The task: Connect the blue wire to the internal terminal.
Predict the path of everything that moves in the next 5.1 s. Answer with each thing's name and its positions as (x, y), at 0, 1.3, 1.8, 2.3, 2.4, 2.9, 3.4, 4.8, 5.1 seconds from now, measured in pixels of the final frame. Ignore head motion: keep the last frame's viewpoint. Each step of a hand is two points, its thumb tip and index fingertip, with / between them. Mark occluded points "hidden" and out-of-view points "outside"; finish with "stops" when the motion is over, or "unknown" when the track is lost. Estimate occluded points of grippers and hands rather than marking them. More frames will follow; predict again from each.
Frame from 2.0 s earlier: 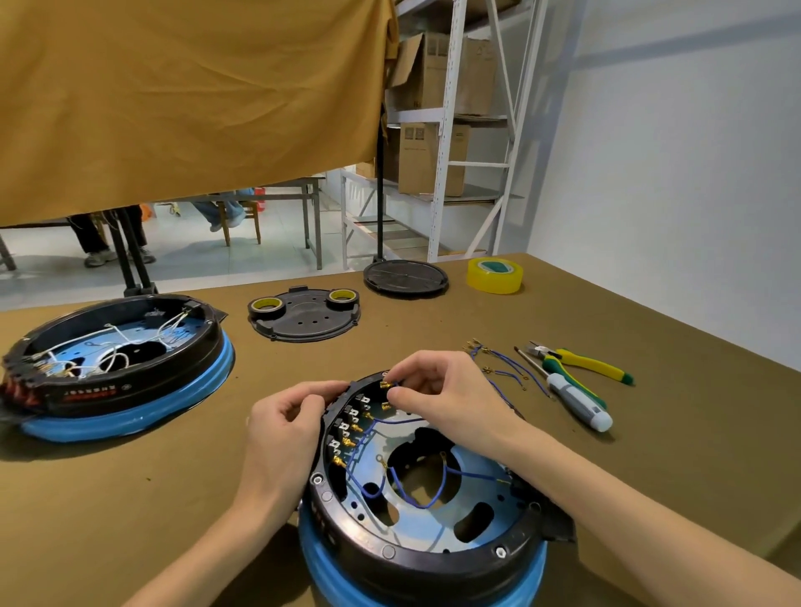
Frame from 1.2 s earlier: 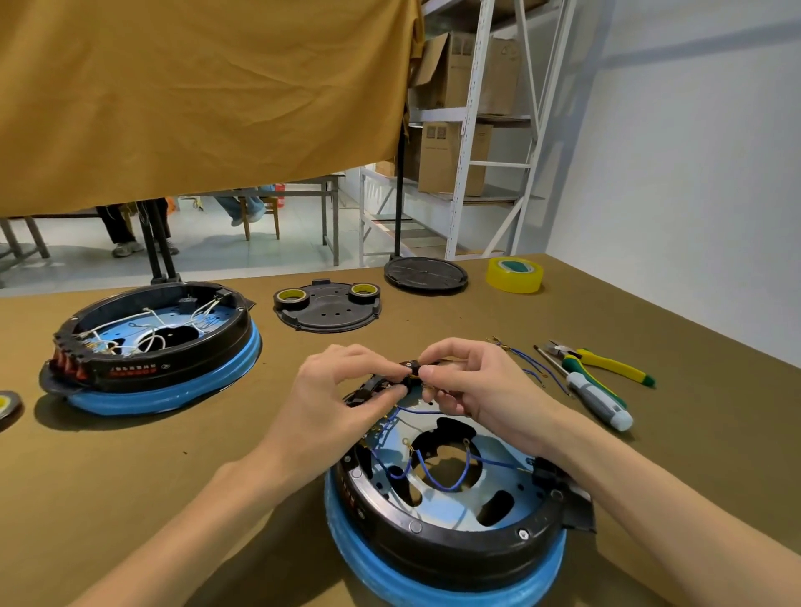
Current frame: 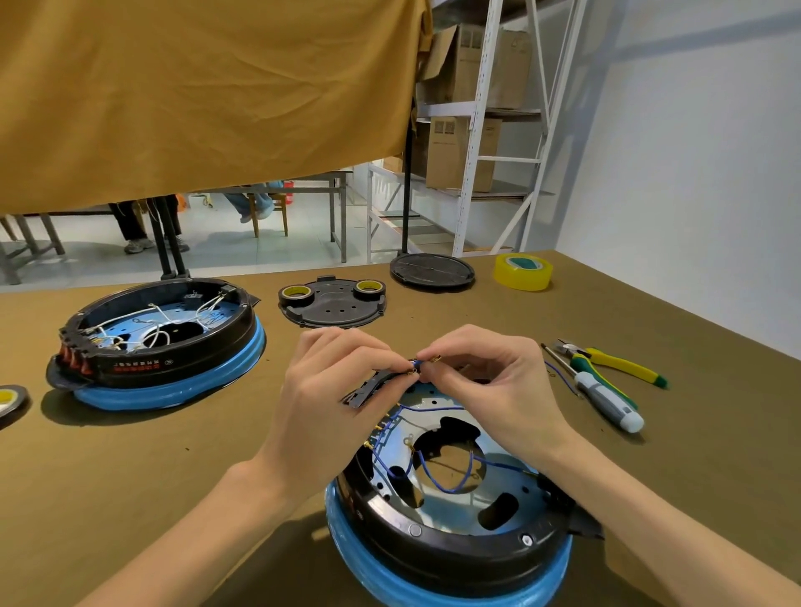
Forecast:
blue wire with brass terminals: (428, 407) (423, 410) (411, 409) (408, 413) (409, 414) hidden hidden (417, 406) (417, 405)
left hand: (409, 372)/(400, 360) (362, 352)/(375, 343) (369, 369)/(392, 369) (369, 367)/(391, 387) (370, 367)/(390, 388) (370, 370)/(388, 396) (367, 371)/(388, 393) stops
right hand: (429, 366)/(420, 356) (419, 376)/(408, 377) (399, 388)/(400, 400) (396, 389)/(394, 398) (395, 390)/(395, 400) (392, 389)/(399, 405) (391, 389)/(394, 402) (390, 414)/(386, 413) (391, 409)/(395, 412)

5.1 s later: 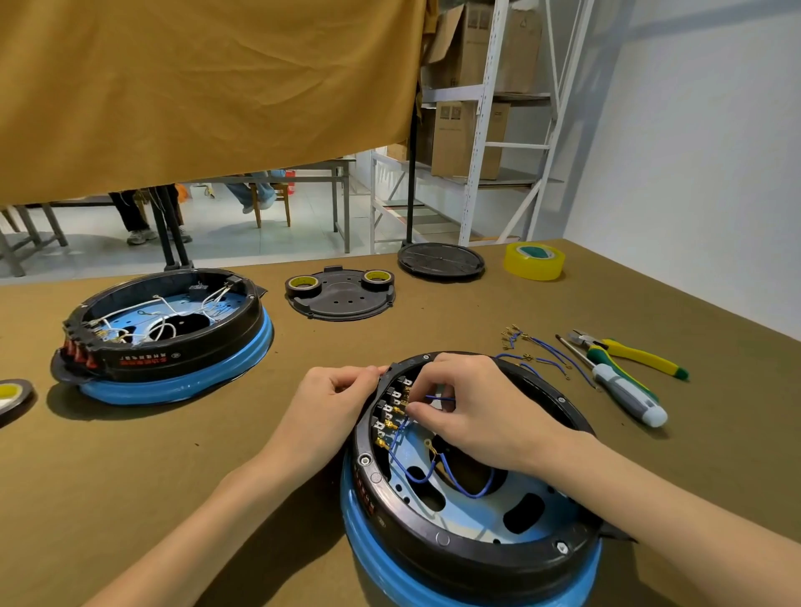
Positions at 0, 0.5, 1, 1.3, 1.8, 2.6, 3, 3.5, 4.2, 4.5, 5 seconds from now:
blue wire with brass terminals: (434, 399) (434, 400) (430, 396) (429, 396) (430, 401) (417, 406) (417, 406) (426, 404) (429, 404) (420, 407) (430, 401)
left hand: (377, 364)/(403, 392) (387, 377)/(390, 382) (390, 378)/(397, 397) (390, 376)/(400, 393) (390, 383)/(406, 379) (390, 384)/(410, 377) (393, 383)/(422, 384) (389, 384)/(412, 381) (386, 386)/(408, 384) (388, 384)/(396, 362) (389, 390)/(398, 362)
right hand: (407, 404)/(412, 407) (399, 404)/(403, 405) (392, 399)/(396, 400) (389, 396)/(393, 399) (398, 400)/(398, 400) (413, 389)/(418, 383) (413, 383)/(411, 396) (403, 405)/(408, 398) (391, 405)/(399, 408) (417, 406)/(412, 400) (419, 398)/(422, 395)

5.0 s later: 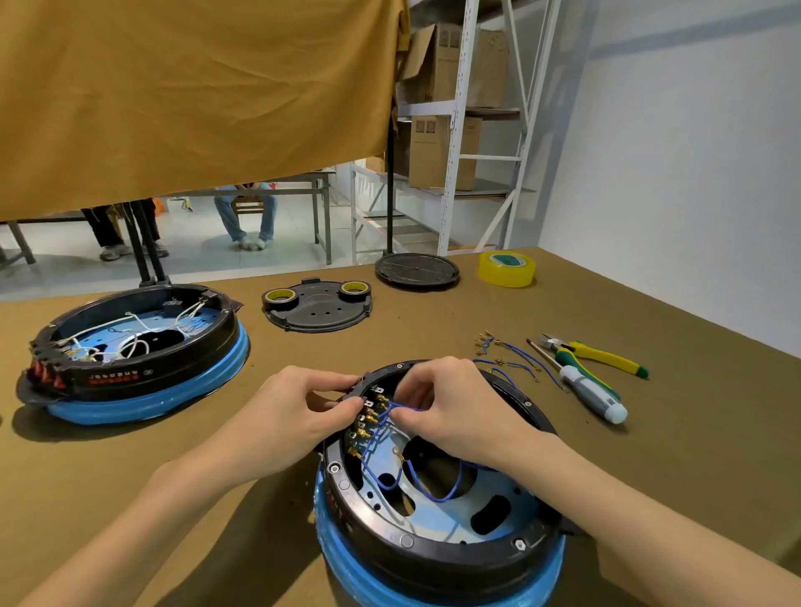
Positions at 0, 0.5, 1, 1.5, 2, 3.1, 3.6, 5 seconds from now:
blue wire with brass terminals: (400, 407) (393, 408) (394, 410) (425, 409) (425, 409) (425, 409) (425, 409) hidden
blue wire with brass terminals: (514, 352) (514, 352) (514, 352) hidden hidden (424, 321) (419, 464) (415, 479)
left hand: (361, 398)/(370, 371) (360, 398)/(372, 375) (361, 398)/(370, 374) (368, 389)/(379, 375) (372, 392)/(393, 382) (402, 367)/(407, 375) (381, 401)/(374, 413) (369, 374)/(400, 368)
right hand: (391, 405)/(394, 401) (392, 402)/(390, 408) (389, 409)/(396, 412) (428, 352)/(443, 382) (504, 372)/(504, 373) (435, 311)/(427, 299) (384, 417)/(379, 413) (380, 423)/(384, 443)

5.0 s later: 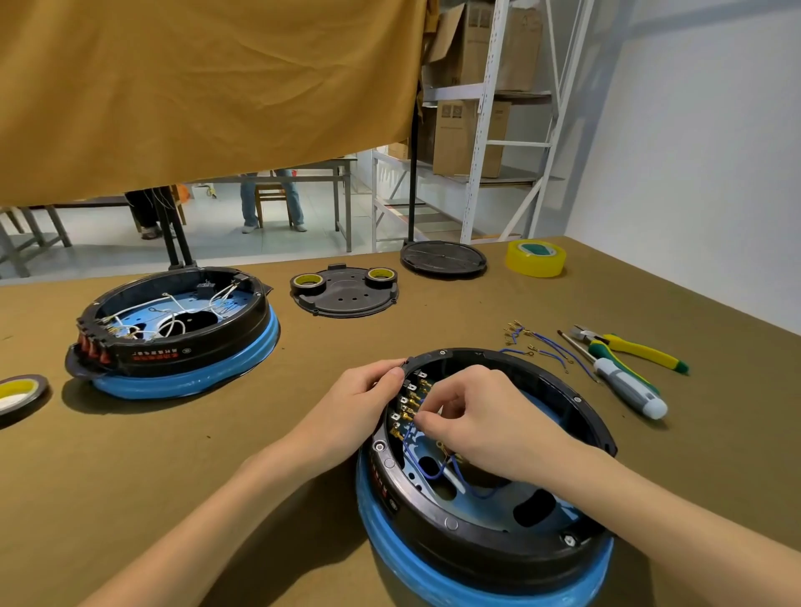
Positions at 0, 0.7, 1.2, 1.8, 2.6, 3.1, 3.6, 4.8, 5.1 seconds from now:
blue wire with brass terminals: (451, 466) (453, 467) (455, 470) (456, 468) (458, 466) (466, 470) (467, 457) (482, 427) (478, 425)
left hand: (403, 360)/(437, 354) (405, 362)/(444, 364) (395, 364)/(439, 365) (400, 371)/(396, 346) (381, 380)/(391, 346) (383, 380)/(396, 350) (394, 368)/(406, 359) (389, 372)/(410, 363) (388, 371)/(410, 361)
right hand: (415, 408)/(418, 428) (414, 408)/(420, 422) (409, 404)/(413, 422) (411, 403)/(411, 420) (420, 409)/(423, 426) (418, 409)/(424, 425) (430, 378)/(428, 378) (439, 399)/(438, 408) (436, 395)/(434, 404)

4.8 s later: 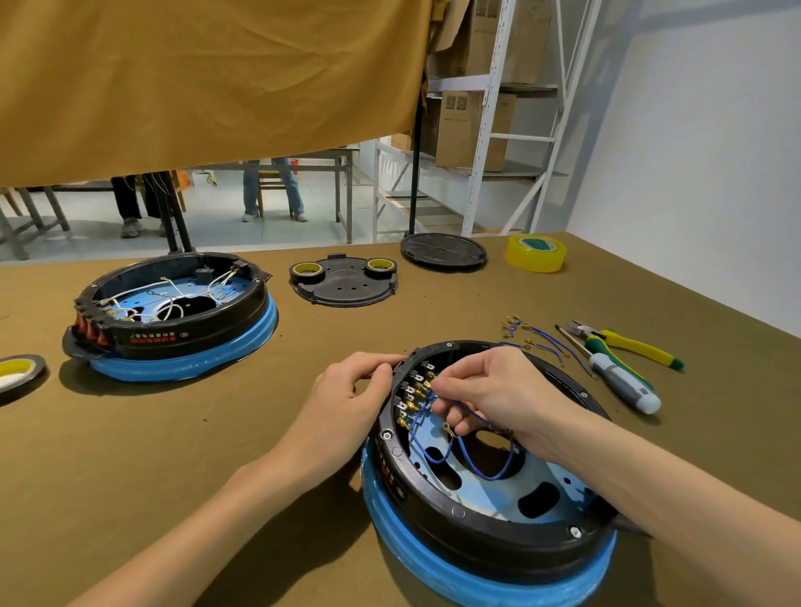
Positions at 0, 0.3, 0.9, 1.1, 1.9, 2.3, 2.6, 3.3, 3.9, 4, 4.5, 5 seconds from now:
round black and blue appliance base with blue wiring: (491, 473) (490, 473) (493, 474) (493, 474) (463, 461) stops
blue wire with brass terminals: (477, 417) (473, 414) (491, 398) (499, 410) (545, 433) (562, 436) (563, 437) (565, 437) (563, 437) stops
left hand: (386, 361)/(407, 352) (385, 359)/(407, 350) (421, 370)/(429, 363) (445, 363)/(454, 356) (549, 425)/(563, 431) (563, 429)/(572, 435) (562, 429)/(575, 435) (570, 433)/(574, 423) (563, 426)/(564, 440) (567, 427)/(566, 443) (555, 424)/(553, 435) (562, 430)/(560, 440)
right hand: (435, 388)/(433, 397) (432, 384)/(429, 393) (448, 362)/(443, 370) (460, 364)/(451, 363) (524, 324)/(512, 362) (514, 331)/(524, 360) (513, 334)/(533, 362) (518, 337)/(535, 366) (517, 341)/(544, 363) (518, 340)/(539, 365) (517, 340)/(530, 363) (517, 341)/(530, 363)

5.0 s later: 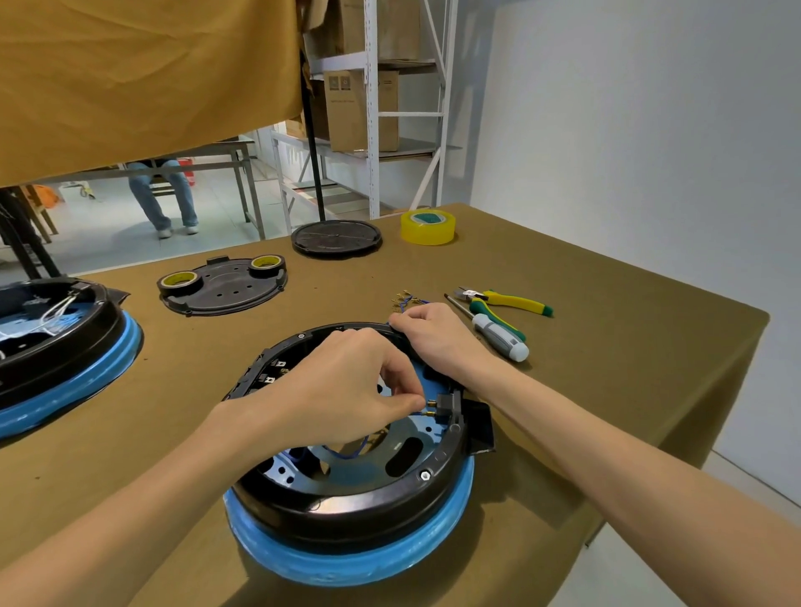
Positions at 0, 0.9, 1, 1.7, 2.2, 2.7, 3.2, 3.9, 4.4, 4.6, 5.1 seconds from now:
blue wire with brass terminals: (424, 403) (424, 403) (425, 403) (420, 402) (383, 405) (383, 405) (383, 405) hidden hidden hidden hidden
short blue wire with brass terminals: hidden hidden hidden hidden (429, 317) (427, 301) (346, 356) (321, 436) (330, 443) stops
left hand: (425, 397)/(424, 407) (426, 398)/(423, 410) (425, 400)/(424, 410) (424, 397)/(427, 397) (313, 351)/(329, 326) (306, 350)/(325, 327) (314, 322)/(320, 320) (265, 339)/(285, 336) (259, 341)/(282, 336) (256, 341)/(281, 337) (250, 344)/(280, 334)
right hand: (392, 317)/(404, 336) (389, 316)/(396, 337) (388, 315)/(389, 335) (395, 313)/(394, 343) (428, 320)/(431, 312) (418, 280)/(416, 287) (333, 340)/(326, 354) (295, 368)/(291, 376) (272, 399)/(280, 392) (273, 401)/(275, 406) (268, 399)/(274, 409)

